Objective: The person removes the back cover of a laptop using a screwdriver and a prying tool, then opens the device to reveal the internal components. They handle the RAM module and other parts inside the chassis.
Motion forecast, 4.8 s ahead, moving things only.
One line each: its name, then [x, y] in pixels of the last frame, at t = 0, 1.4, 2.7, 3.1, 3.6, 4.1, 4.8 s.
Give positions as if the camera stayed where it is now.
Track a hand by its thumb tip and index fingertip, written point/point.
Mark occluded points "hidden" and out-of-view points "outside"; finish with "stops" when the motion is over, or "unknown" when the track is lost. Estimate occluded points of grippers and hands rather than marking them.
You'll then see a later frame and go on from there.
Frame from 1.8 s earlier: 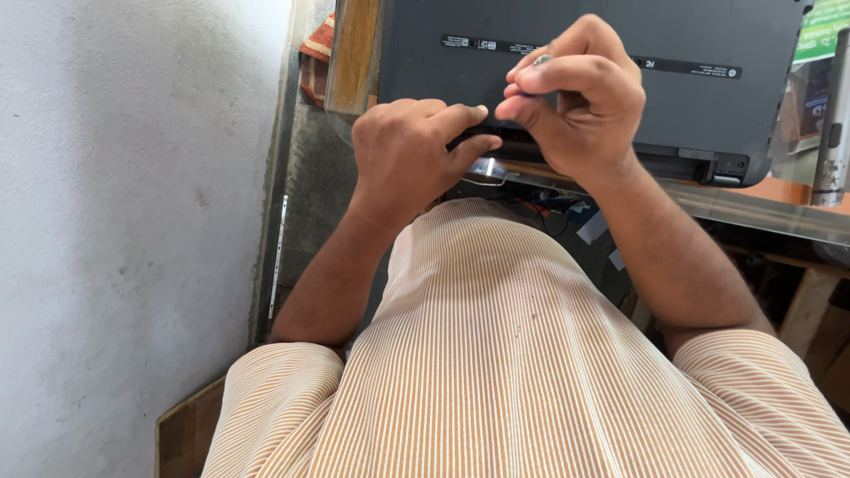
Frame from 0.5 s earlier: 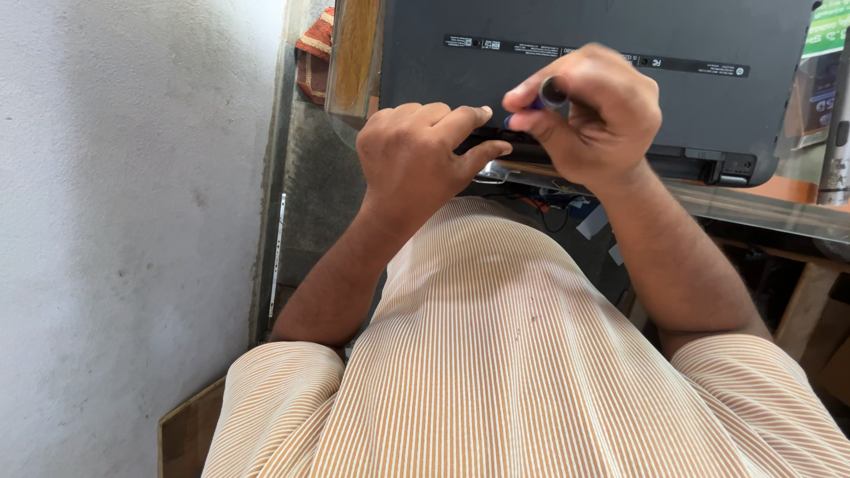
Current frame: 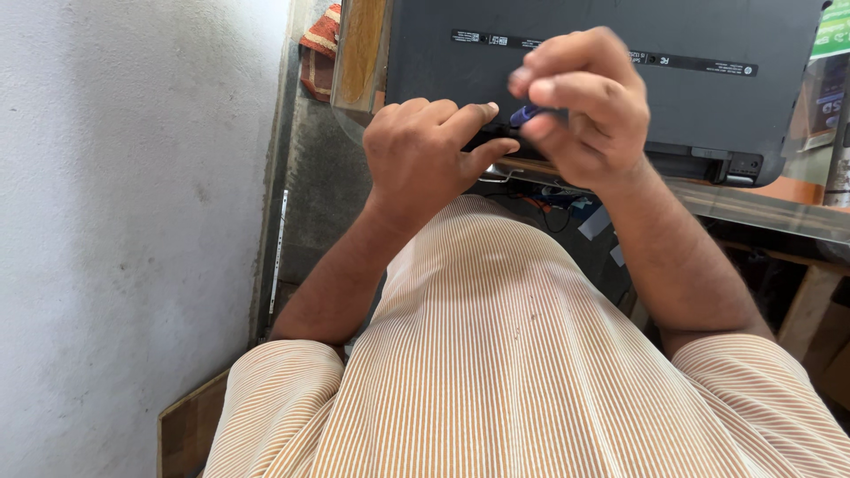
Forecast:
small blue screwdriver: [531, 113] [701, 205] [680, 243] [748, 238] [777, 254] [741, 258] [754, 273]
left hand: [520, 148]/[482, 114] [493, 131]/[482, 143] [509, 124]/[513, 141] [525, 225]/[519, 227] [574, 300]/[556, 304] [569, 248]/[558, 265] [601, 143]/[600, 138]
right hand: [530, 116]/[533, 80] [662, 212]/[677, 200] [660, 227]/[660, 220] [742, 220]/[764, 211] [780, 240]/[806, 233] [731, 252]/[745, 246] [730, 269]/[739, 263]

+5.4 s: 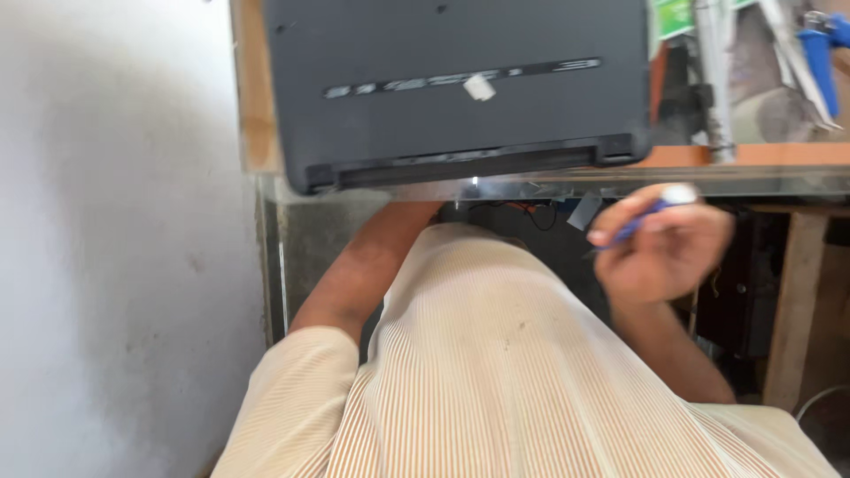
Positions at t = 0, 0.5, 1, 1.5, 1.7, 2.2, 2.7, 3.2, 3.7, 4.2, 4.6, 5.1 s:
black laptop: [462, 73] [462, 73] [462, 73] [462, 73] [457, 73] [472, 63] [449, 66] [442, 71] [440, 80] [427, 90] [421, 90] [416, 88]
small blue screwdriver: [637, 222] [655, 128] [670, 44] [664, 63] stops
left hand: [485, 127]/[482, 115] [481, 136]/[477, 117] [429, 236]/[437, 227] [471, 184]/[459, 176] [512, 181]/[500, 166] [570, 137]/[586, 93] [561, 138]/[578, 96] [566, 150]/[573, 104] [557, 158]/[574, 112] [539, 188]/[548, 146] [523, 204]/[531, 163] [515, 203]/[524, 165]
right hand: [655, 222]/[666, 207] [637, 86]/[653, 59] [629, 99]/[663, 55] [576, 162]/[642, 94] [584, 160]/[656, 107] [603, 148]/[674, 95] [596, 148]/[709, 108] [581, 149]/[693, 113] [561, 170]/[666, 136] [629, 126]/[673, 81] [629, 101]/[659, 57] [587, 108]/[636, 42]

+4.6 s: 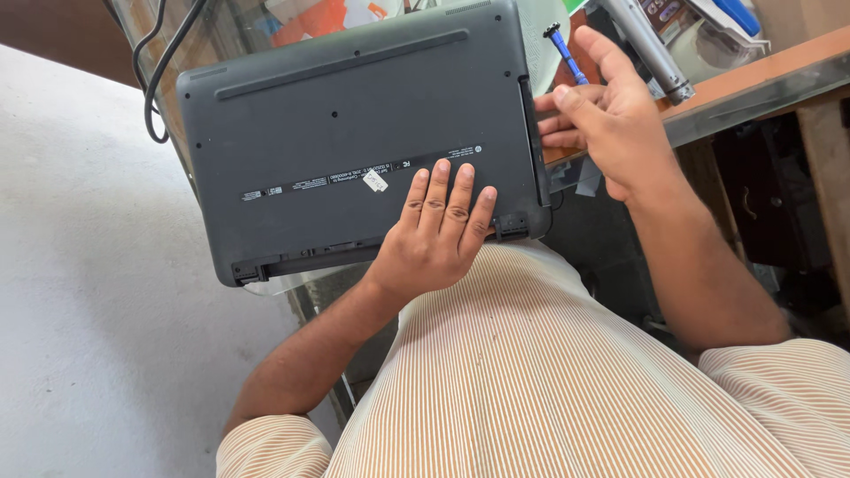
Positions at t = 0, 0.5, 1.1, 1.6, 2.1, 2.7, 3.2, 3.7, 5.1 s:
black laptop: [364, 149] [362, 147] [386, 137] [378, 146] [380, 128] [384, 129] [379, 136] [381, 139] [387, 129]
left hand: [494, 227]/[487, 186] [486, 228]/[481, 189] [539, 23]/outside [525, 32]/[507, 18] [542, 65]/[512, 66] [532, 80]/[513, 71] [529, 99]/[516, 89] [543, 81]/[521, 74] [219, 93]/[194, 102]
right hand: [563, 91]/[580, 35] [524, 112]/[551, 29] [522, 116]/[552, 36] [511, 121]/[543, 60] [512, 113]/[551, 68] [486, 121]/[551, 46] [482, 146]/[552, 72] [559, 120]/[573, 91] [539, 340]/[524, 247]

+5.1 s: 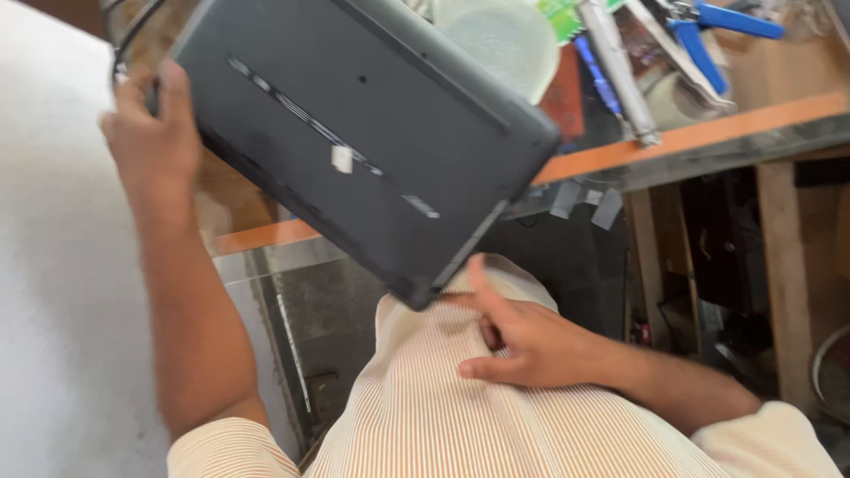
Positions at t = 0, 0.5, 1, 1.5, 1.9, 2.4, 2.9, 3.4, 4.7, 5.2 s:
black laptop: [356, 133] [375, 121] [402, 175] [411, 180] [406, 197] [386, 245] [371, 248] [392, 234] [403, 239] [400, 242]
flat metal tweezers (prying tool): hidden hidden hidden hidden [522, 296] [494, 337] [478, 310] [512, 262] [506, 251] [501, 249]
left hand: [172, 75]/[147, 79] [345, 202]/[305, 170] [465, 275]/[452, 269] [399, 277]/[369, 279] [378, 294]/[349, 271] [357, 301]/[335, 278] [359, 294]/[351, 295] [372, 289]/[357, 289] [403, 274]/[356, 277] [400, 279]/[357, 281]
right hand: [472, 368]/[472, 272] [630, 40]/[635, 35] unknown

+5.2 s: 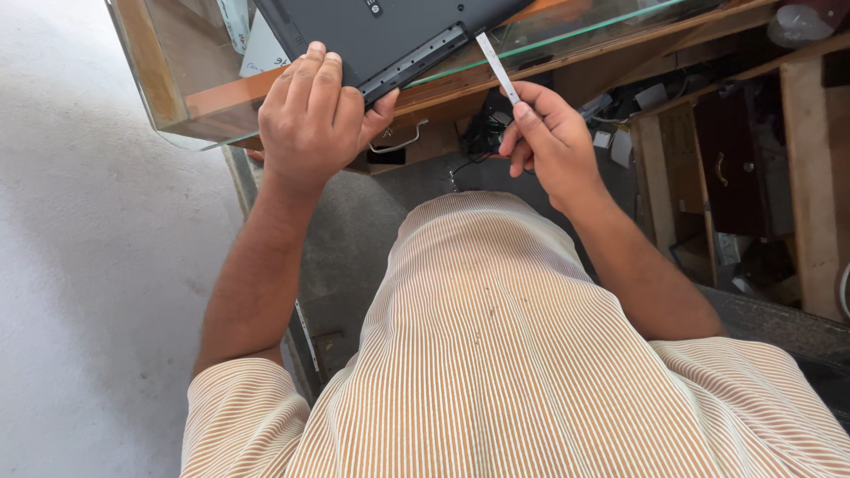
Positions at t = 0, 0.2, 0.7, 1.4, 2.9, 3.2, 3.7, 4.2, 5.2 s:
black laptop: [385, 37] [381, 36] [380, 36] [378, 26] [376, 8] [374, 9] [373, 8] outside [285, 35]
flat metal tweezers (prying tool): [502, 77] [495, 72] [495, 64] [518, 53] [500, 40] [499, 38] [498, 39] outside outside
left hand: [387, 86]/[340, 95] [385, 84]/[338, 94] [384, 81]/[339, 94] [387, 79]/[338, 94] [392, 77]/[337, 93] [390, 77]/[336, 93] [386, 72]/[337, 96] [372, 89]/[316, 104] [412, 130]/[370, 80]
right hand: [519, 105]/[502, 92] [510, 101]/[492, 90] [511, 91]/[511, 70] [539, 87]/[518, 83] [506, 76]/[493, 59] [507, 75]/[502, 58] [511, 81]/[498, 69] [604, 21]/[584, 26] outside

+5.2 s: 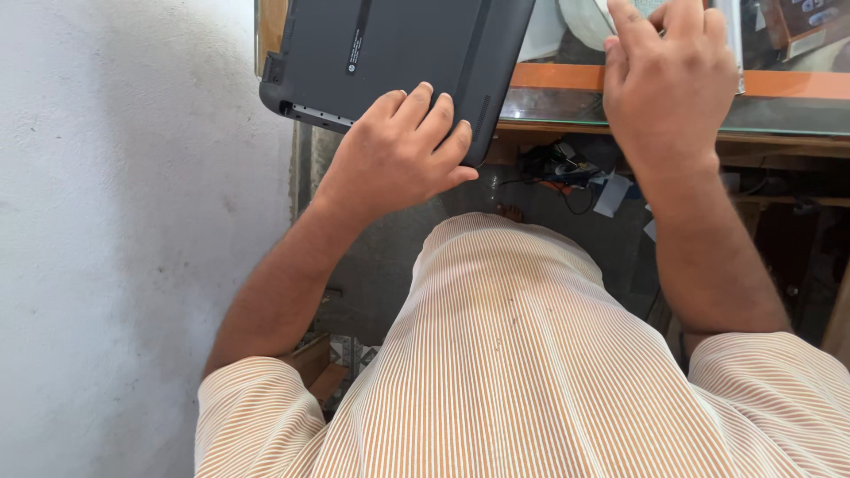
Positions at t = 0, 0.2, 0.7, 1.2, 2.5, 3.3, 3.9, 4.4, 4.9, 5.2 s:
black laptop: [398, 60] [398, 62] [404, 43] [405, 26] [417, 41] [429, 2] [417, 4] [401, 11] [391, 6] [395, 1]
flat metal tweezers (prying tool): [608, 16] [615, 56] [615, 56] [615, 56] [615, 56] outside [464, 202] [454, 112] [589, 45] [622, 23]
left hand: [474, 175]/[455, 122] [472, 173]/[457, 126] [472, 156]/[474, 126] [469, 161]/[473, 138] [278, 141]/[272, 117] [274, 13]/outside [369, 143]/[330, 96] [350, 137]/[330, 124] [345, 139]/[321, 135] [347, 135]/[333, 130]
right hand: [617, 41]/outside [519, 126]/[529, 97] [493, 158]/[502, 120] [503, 104]/[507, 68] [541, 138]/[546, 140] outside [484, 177]/[464, 161] [488, 118]/[488, 90] [611, 58]/[616, 36] [636, 40]/[637, 17]

